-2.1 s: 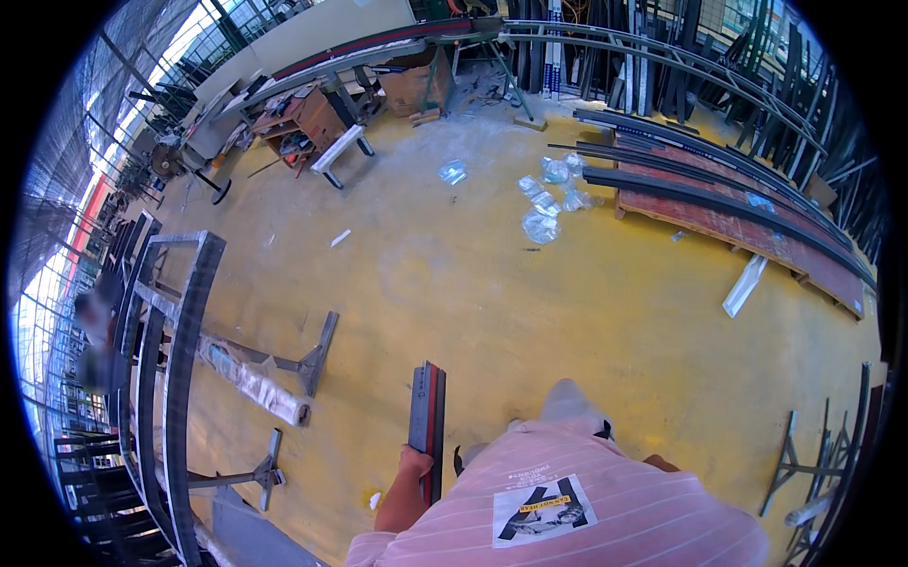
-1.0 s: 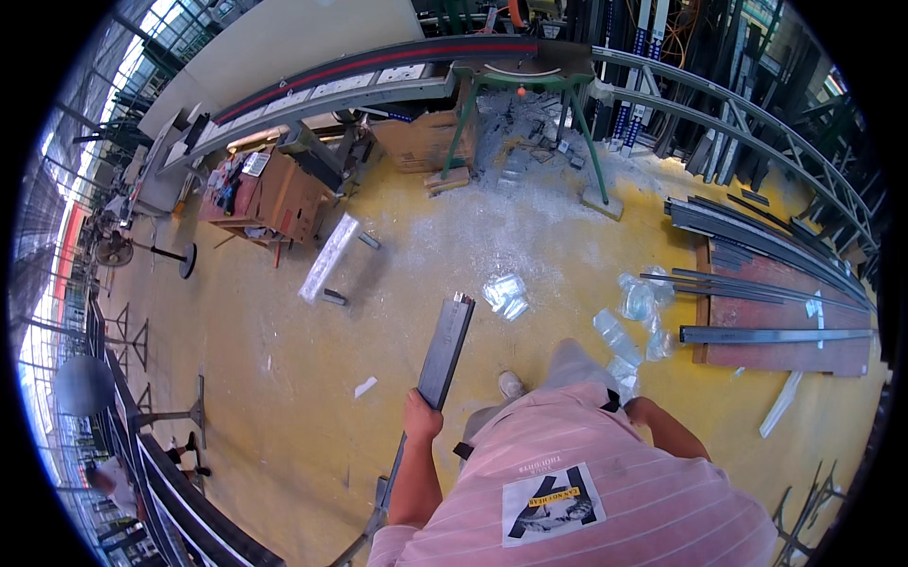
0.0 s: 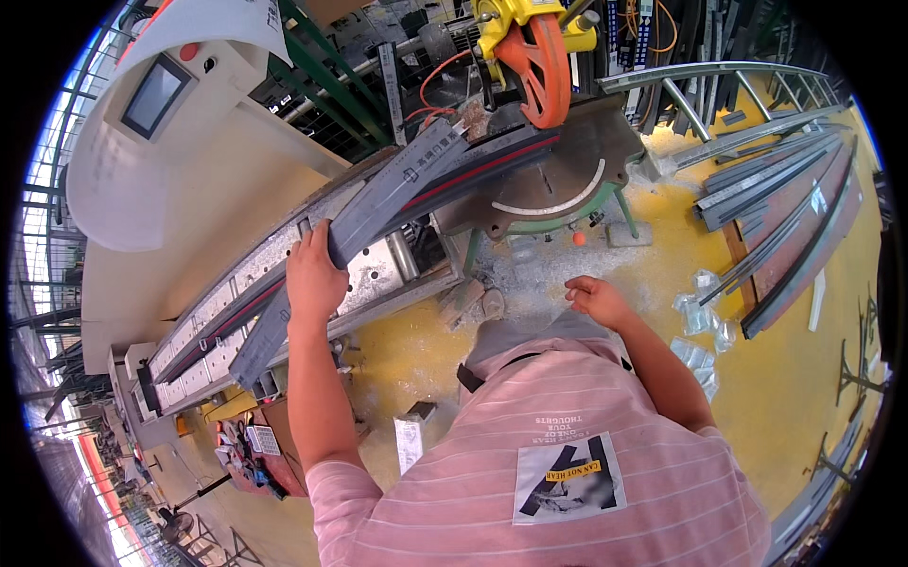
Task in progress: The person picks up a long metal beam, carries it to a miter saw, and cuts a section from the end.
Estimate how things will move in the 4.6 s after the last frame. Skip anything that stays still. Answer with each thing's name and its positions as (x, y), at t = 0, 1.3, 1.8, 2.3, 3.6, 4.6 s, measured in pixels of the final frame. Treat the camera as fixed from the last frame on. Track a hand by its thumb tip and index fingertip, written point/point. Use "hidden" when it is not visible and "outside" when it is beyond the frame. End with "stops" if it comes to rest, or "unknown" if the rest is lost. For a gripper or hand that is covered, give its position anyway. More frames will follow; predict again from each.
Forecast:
short gray metal beam: (332, 244) (389, 186) (405, 188) (393, 184) (475, 201) (480, 198)
left hand: (336, 266)/(325, 223) (403, 211)/(395, 163) (411, 213)/(399, 175) (400, 208)/(391, 166) (423, 204)/(411, 171) (432, 192)/(419, 155)
right hand: (574, 297)/(569, 290) (549, 291)/(549, 284) (540, 298)/(541, 293) (501, 197)/(492, 199) (490, 169)/(480, 173) (484, 170)/(477, 175)

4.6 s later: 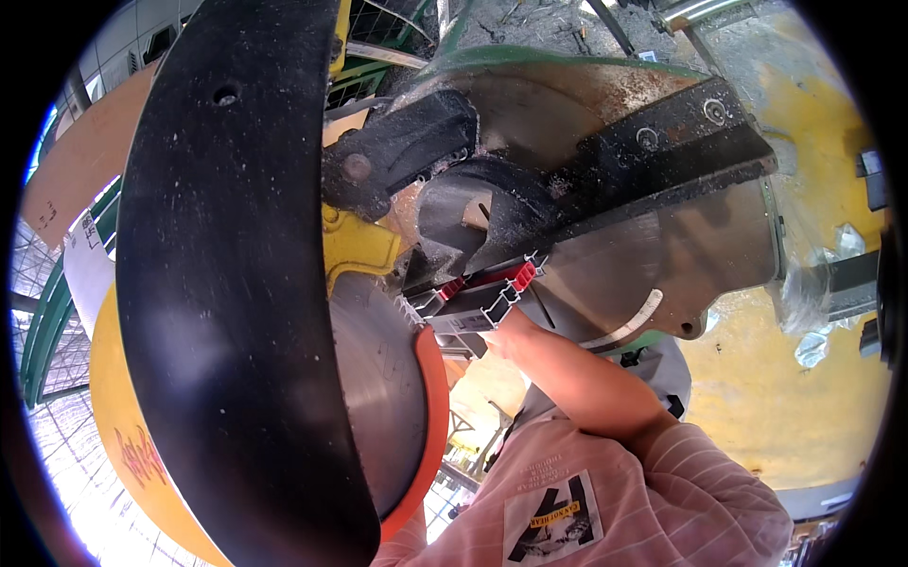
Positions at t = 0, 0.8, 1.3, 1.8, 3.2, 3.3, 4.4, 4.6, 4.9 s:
short gray metal beam: (457, 318) (443, 269) (370, 325) (365, 324) (357, 343) (359, 343) (353, 353) (353, 368) (353, 368)
yellow miter saw head with orange guard and handle: (270, 376) (270, 376) (270, 376) (270, 376) (243, 440) (247, 457) (332, 503) (334, 503) (389, 491)
left hand: (409, 300)/(369, 277) (427, 295)/(397, 257) (425, 289)/(377, 259) (429, 285)/(386, 258) (430, 283)/(386, 258) (431, 282)/(387, 257) (423, 292)/(380, 267) (456, 324)/(403, 314) (641, 349)/(639, 334)
right hand: (444, 294)/(440, 295) (454, 269)/(447, 269) (478, 249)/(471, 254) (483, 240)/(485, 243) unknown

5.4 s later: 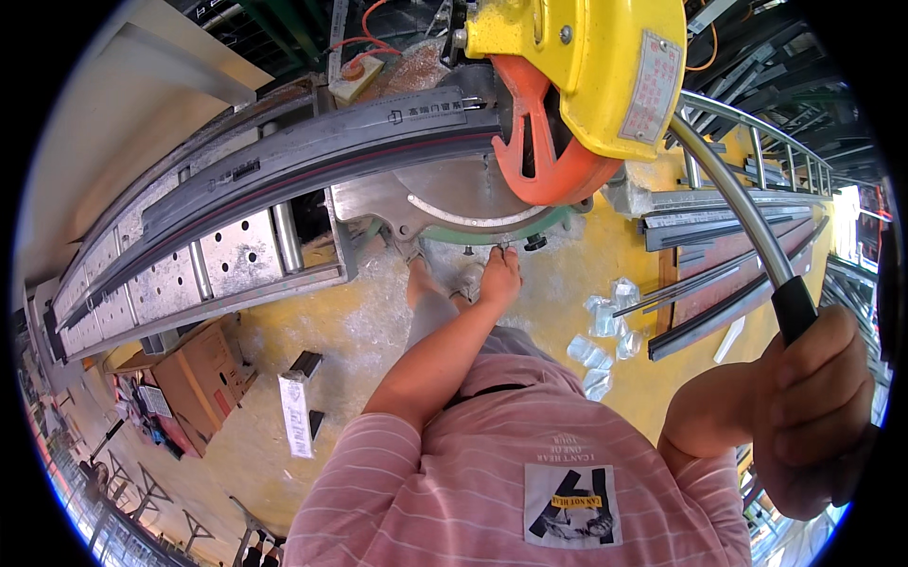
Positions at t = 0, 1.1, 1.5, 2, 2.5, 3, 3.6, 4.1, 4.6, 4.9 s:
yellow miter saw head with orange guard and handle: (589, 68) (598, 72) (604, 80) (600, 79) (590, 71) (598, 70) (583, 64) (591, 61) (609, 63) (601, 81)
left hand: (511, 247)/(510, 259) (510, 250)/(509, 261) (512, 250)/(517, 261) (513, 252)/(516, 265) (552, 229)/(546, 232) (542, 235)/(546, 236) (422, 146)/(421, 99) (401, 147)/(406, 93) stops
right hand: (811, 468)/(790, 465) (830, 475)/(810, 475) (834, 488)/(830, 479) (834, 485)/(824, 476) (834, 469)/(814, 466) (839, 454)/(814, 461) (824, 480)/(821, 485) (836, 470)/(838, 475) unknown

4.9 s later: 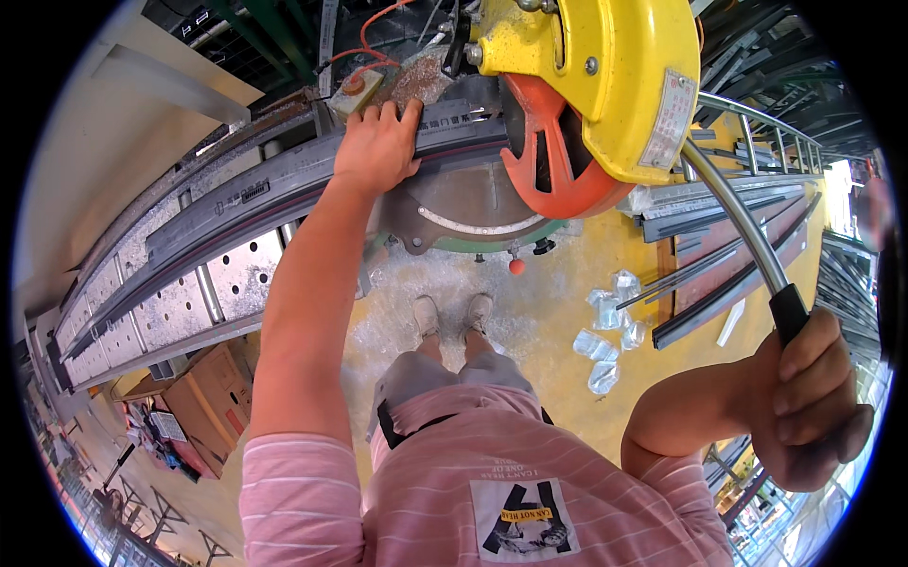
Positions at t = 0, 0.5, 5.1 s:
right hand: (826, 450)/(805, 452) (819, 477)/(791, 459) (854, 448)/(837, 447)

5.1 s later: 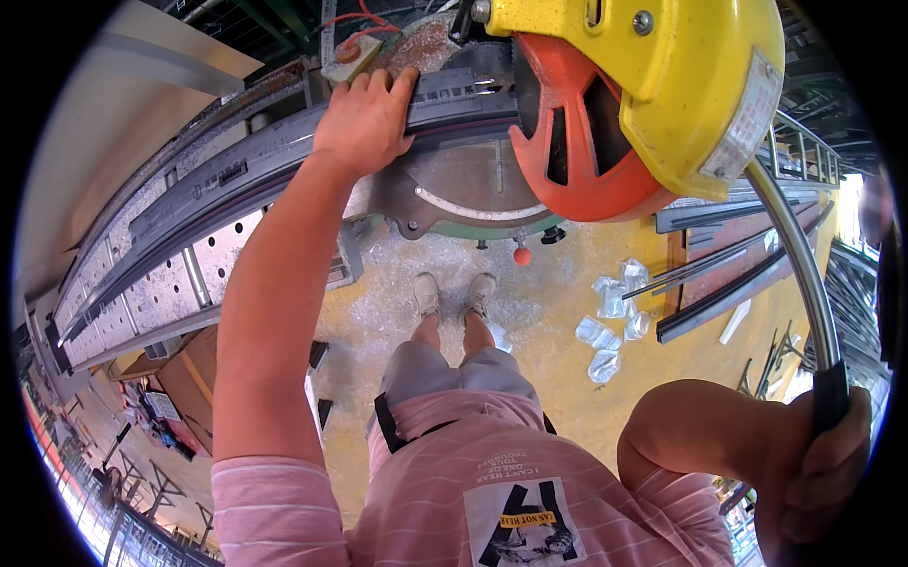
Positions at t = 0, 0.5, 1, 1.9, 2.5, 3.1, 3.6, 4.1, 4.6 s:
yellow miter saw head with orange guard and handle: (645, 78) (646, 76) (647, 74) (645, 78) (648, 80) (653, 82) (646, 58) stops

